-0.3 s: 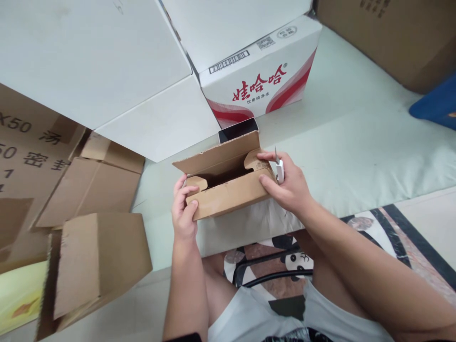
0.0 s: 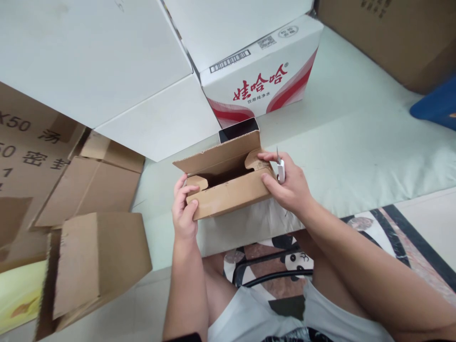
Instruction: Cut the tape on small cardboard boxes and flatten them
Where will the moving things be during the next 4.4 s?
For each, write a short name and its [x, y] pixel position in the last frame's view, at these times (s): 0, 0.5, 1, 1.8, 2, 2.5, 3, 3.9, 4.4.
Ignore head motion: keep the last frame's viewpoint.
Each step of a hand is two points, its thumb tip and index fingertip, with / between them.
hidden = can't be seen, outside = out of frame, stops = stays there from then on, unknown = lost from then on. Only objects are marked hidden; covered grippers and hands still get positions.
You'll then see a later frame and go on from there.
small brown cardboard box: [227, 179] [227, 178] [227, 177] [226, 177] [226, 177] [228, 177] [231, 188] stops
white utility knife: [281, 169] [280, 169] [281, 169] [282, 170] [282, 170] [291, 157] [288, 162] stops
left hand: [197, 199]/[197, 191] [195, 199]/[197, 191] [193, 198]/[196, 192] [194, 198]/[196, 192] [192, 198]/[196, 192] [188, 190]/[194, 192] [210, 222]/[198, 179] [208, 226]/[201, 191] [203, 228]/[200, 192]
right hand: [263, 176]/[262, 160] [264, 175]/[262, 162] [265, 175]/[263, 165] [265, 175]/[263, 167] [264, 174]/[260, 167] [264, 162]/[265, 167] [262, 167]/[260, 168] stops

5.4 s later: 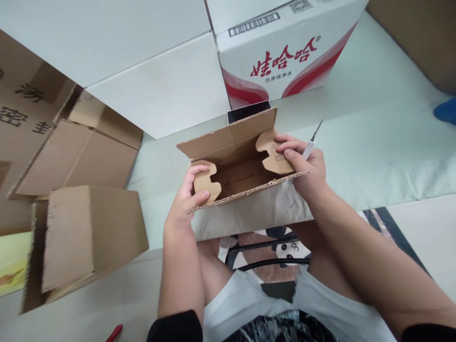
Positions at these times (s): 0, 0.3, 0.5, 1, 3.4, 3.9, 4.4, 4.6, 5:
small brown cardboard box: [239, 161] [239, 161] [239, 161] [239, 162] [218, 166] [211, 156] [217, 152] [219, 160] [212, 159]
white utility knife: [310, 146] [310, 146] [310, 146] [310, 146] [299, 151] [280, 161] [289, 146] [289, 150] [284, 157]
left hand: [211, 192]/[206, 170] [205, 182]/[206, 171] [205, 182]/[206, 171] [205, 181]/[206, 170] [146, 182]/[156, 175] [161, 170]/[177, 165] [164, 173]/[178, 169] [166, 173]/[178, 170] [165, 176]/[175, 174]
right hand: [282, 150]/[277, 153] [283, 150]/[277, 153] [283, 149]/[277, 153] [283, 150]/[277, 154] [282, 155]/[289, 125] [257, 174]/[271, 137] [267, 153]/[274, 145] [270, 157]/[275, 156] [262, 162]/[264, 151]

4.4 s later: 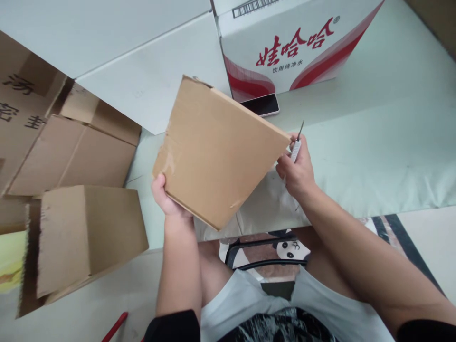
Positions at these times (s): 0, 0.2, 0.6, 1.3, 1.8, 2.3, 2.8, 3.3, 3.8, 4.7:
small brown cardboard box: [217, 152] [219, 161] [212, 160] [209, 161] [210, 162] stops
white utility knife: [296, 147] [296, 152] [290, 159] [282, 159] stops
left hand: [160, 175]/[175, 169] [162, 174]/[176, 170] [162, 177]/[173, 175] [155, 180]/[164, 182] [156, 179]/[163, 183] [156, 179]/[164, 182] stops
right hand: [272, 154]/[280, 145] [276, 159]/[280, 157] [266, 164]/[268, 152] [263, 164]/[265, 163] [269, 167]/[271, 169] [269, 167]/[271, 168] [271, 167]/[272, 168] [271, 166]/[271, 168] [271, 163]/[270, 166] [267, 165]/[271, 169]

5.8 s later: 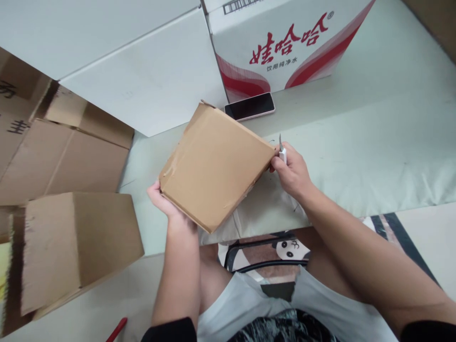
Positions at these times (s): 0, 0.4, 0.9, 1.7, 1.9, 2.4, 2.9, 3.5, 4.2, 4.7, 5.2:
small brown cardboard box: [214, 165] [210, 165] [200, 162] [202, 164] [197, 164] [197, 159] [198, 164] [200, 162] [202, 165] [204, 163] [206, 168]
white utility knife: [283, 154] [278, 160] [278, 158] [287, 166] [266, 181] [246, 200] [242, 193] [242, 197] [242, 196] [244, 199] [245, 202]
left hand: [160, 180]/[170, 178] [155, 182]/[164, 182] [147, 187]/[154, 191] [141, 186]/[152, 186] [146, 189]/[156, 190] [147, 191]/[155, 193] [143, 191]/[155, 186] [144, 190]/[155, 185] [147, 188]/[156, 185] stops
right hand: [268, 158]/[276, 168] [256, 171]/[264, 169] [251, 174]/[259, 170] [269, 180]/[254, 173] [251, 191]/[239, 183] [240, 207]/[243, 211] [240, 203]/[231, 201] [241, 206]/[245, 210] [240, 205]/[237, 210] [242, 207]/[247, 211] [240, 211]/[243, 214]

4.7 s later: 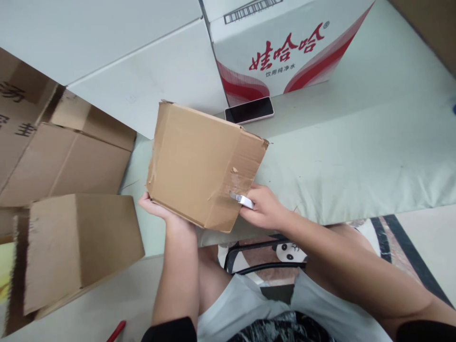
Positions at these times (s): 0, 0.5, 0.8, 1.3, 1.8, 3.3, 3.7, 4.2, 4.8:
small brown cardboard box: [204, 165] [206, 170] [206, 170] [202, 169] [197, 166] [199, 165] [209, 157] [212, 158] [218, 158]
white utility knife: [244, 200] [244, 203] [242, 205] [238, 206] [267, 175] [237, 203] [251, 187] [254, 186] [257, 187]
left hand: [153, 188]/[159, 189] [150, 190]/[159, 189] [152, 188]/[160, 187] [149, 190]/[156, 190] [145, 191]/[153, 191] [146, 194]/[159, 186] [154, 183]/[167, 173] [160, 181]/[170, 171] [163, 180]/[175, 171]
right hand: [242, 208]/[246, 213] [240, 213]/[243, 215] [239, 214]/[241, 215] [238, 215]/[240, 218] [251, 184]/[250, 186] [232, 210]/[216, 207] [242, 195]/[237, 196] [244, 195]/[245, 196] [244, 198]/[244, 199]

